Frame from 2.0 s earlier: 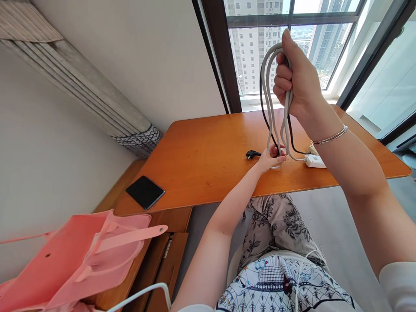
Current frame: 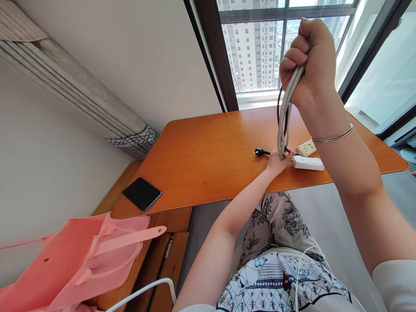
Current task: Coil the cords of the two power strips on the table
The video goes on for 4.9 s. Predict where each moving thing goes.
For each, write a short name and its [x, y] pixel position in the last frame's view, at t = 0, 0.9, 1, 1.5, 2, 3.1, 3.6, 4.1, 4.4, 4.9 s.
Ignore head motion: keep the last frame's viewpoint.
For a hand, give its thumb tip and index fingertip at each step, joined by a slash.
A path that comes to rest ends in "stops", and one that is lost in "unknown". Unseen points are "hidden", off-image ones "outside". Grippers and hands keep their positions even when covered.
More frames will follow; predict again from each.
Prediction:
two power strips with bundled cords: [287, 134] [263, 146] [260, 146] [251, 145] [242, 147] [265, 147] [285, 137] [275, 137] [256, 145] [261, 148]
left hand: [293, 152]/[291, 155] [244, 144]/[242, 147] [243, 141]/[241, 145] [238, 135]/[232, 138] [231, 122]/[221, 132] [255, 127]/[252, 132] unknown
right hand: [301, 23]/[315, 38] [322, 105]/[332, 114] [317, 111]/[327, 120] [297, 155]/[292, 133] [292, 132]/[294, 138] [230, 169]/[224, 178] [254, 105]/[238, 102] [247, 119]/[229, 125] [249, 155]/[245, 164] [254, 173]/[247, 171]

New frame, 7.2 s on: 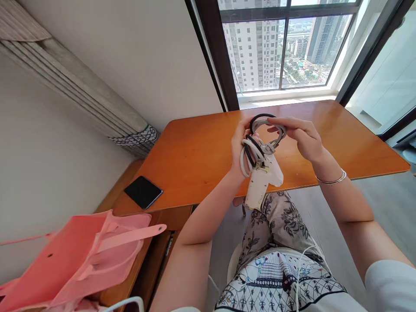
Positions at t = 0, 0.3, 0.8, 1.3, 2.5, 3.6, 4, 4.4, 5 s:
two power strips with bundled cords: [261, 158] [261, 153] [262, 149] [267, 156] [265, 158] [267, 163] [268, 161] [268, 162] [270, 164]
left hand: [257, 131]/[254, 121] [257, 119]/[257, 114] [257, 115]/[254, 105] [259, 133]/[263, 121] [262, 135]/[260, 137] [264, 139]/[257, 125] [268, 138]/[260, 139] [269, 142]/[264, 135] [262, 146]/[264, 133]
right hand: [278, 131]/[263, 122] [247, 163]/[259, 123] [256, 149]/[254, 133] [264, 138]/[262, 128] [267, 138]/[269, 132] [266, 140]/[265, 135] [269, 139]/[268, 134] [268, 139]/[265, 134] [265, 135]/[263, 139]

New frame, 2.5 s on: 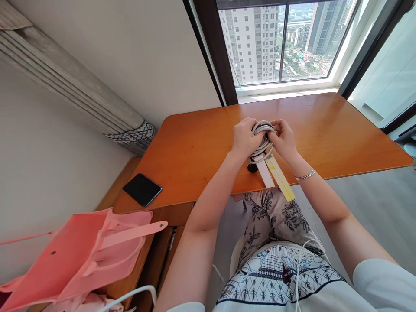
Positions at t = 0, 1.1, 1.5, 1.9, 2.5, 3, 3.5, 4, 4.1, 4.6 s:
two power strips with bundled cords: [265, 154] [268, 159] [269, 157] [268, 158] [271, 160] [271, 161] [270, 162] [269, 161] [268, 160] [271, 154]
left hand: [262, 130]/[260, 132] [264, 134]/[257, 120] [268, 133]/[260, 134] [270, 137]/[264, 130] [263, 141]/[264, 128] [263, 143]/[269, 140] [264, 143]/[267, 141] [264, 144]/[261, 134] [263, 142]/[254, 129] [268, 135]/[258, 126]
right hand: [267, 133]/[269, 127] [267, 135]/[266, 130] [270, 134]/[268, 129] [269, 135]/[266, 129] [265, 130]/[264, 134] [265, 131]/[263, 131] [263, 137]/[262, 135] [265, 141]/[265, 140] [267, 139]/[267, 138] [273, 130]/[273, 133]

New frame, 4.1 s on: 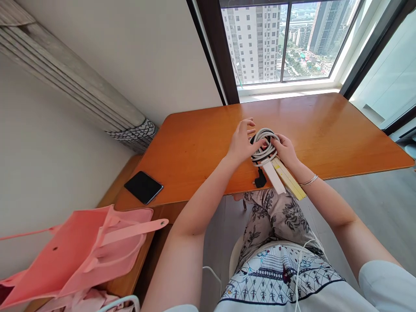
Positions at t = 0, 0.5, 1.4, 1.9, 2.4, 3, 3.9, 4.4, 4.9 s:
two power strips with bundled cords: [269, 159] [272, 153] [266, 155] stops
left hand: [265, 141]/[255, 128] [269, 134]/[259, 125] [268, 131]/[263, 128] [272, 127]/[267, 132] [268, 128]/[261, 131] [263, 125]/[259, 130] [265, 127]/[260, 133] [267, 127]/[263, 134] [265, 127]/[259, 135]
right hand: [268, 138]/[268, 137] [274, 129]/[274, 133] [271, 134]/[270, 137] [273, 132]/[267, 133] [271, 128]/[268, 144] [268, 128]/[264, 134] [265, 134]/[269, 141] [268, 132]/[269, 139] [265, 130]/[266, 140]

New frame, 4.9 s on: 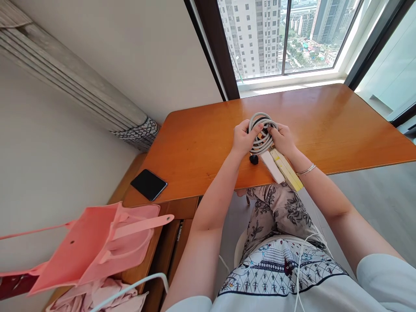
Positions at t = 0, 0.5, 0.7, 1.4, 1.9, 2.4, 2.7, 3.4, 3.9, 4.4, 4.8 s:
left hand: [265, 121]/[260, 130] [265, 122]/[260, 130] [263, 121]/[261, 128] [263, 117]/[259, 115] [258, 124]/[255, 118] [265, 137]/[257, 118] [272, 142]/[257, 121] [275, 147]/[257, 126] [274, 140]/[260, 125] [260, 141]/[268, 124] [260, 148]/[265, 125]
right hand: [265, 125]/[267, 135] [267, 125]/[267, 132] [267, 126]/[267, 131] [268, 120]/[262, 123] [274, 115]/[265, 125] [280, 114]/[270, 119] [281, 114]/[271, 117] [276, 120]/[278, 121] [276, 126]/[280, 125] [273, 129]/[277, 126] [275, 126]/[279, 124]

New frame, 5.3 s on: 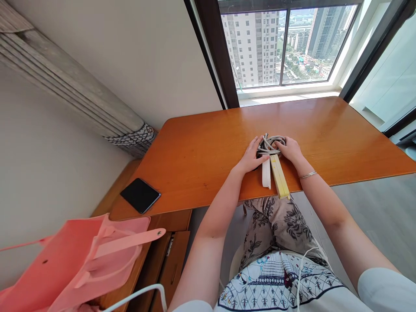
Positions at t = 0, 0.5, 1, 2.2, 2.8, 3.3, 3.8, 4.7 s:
two power strips with bundled cords: [272, 159] [272, 159] [263, 154] [252, 150] [187, 140] [179, 145] stops
left hand: [269, 157]/[264, 136] [290, 179]/[269, 150] [269, 173]/[260, 149] [255, 157]/[254, 140] [193, 146]/[178, 137] [217, 144]/[210, 132] [252, 151]/[251, 146] [253, 151]/[250, 146]
right hand: [274, 142]/[278, 143] [271, 142]/[277, 133] [274, 139]/[282, 131] [285, 133]/[294, 127] [269, 146]/[272, 137] [266, 151]/[267, 145] [265, 159]/[266, 150] [266, 159]/[267, 150]

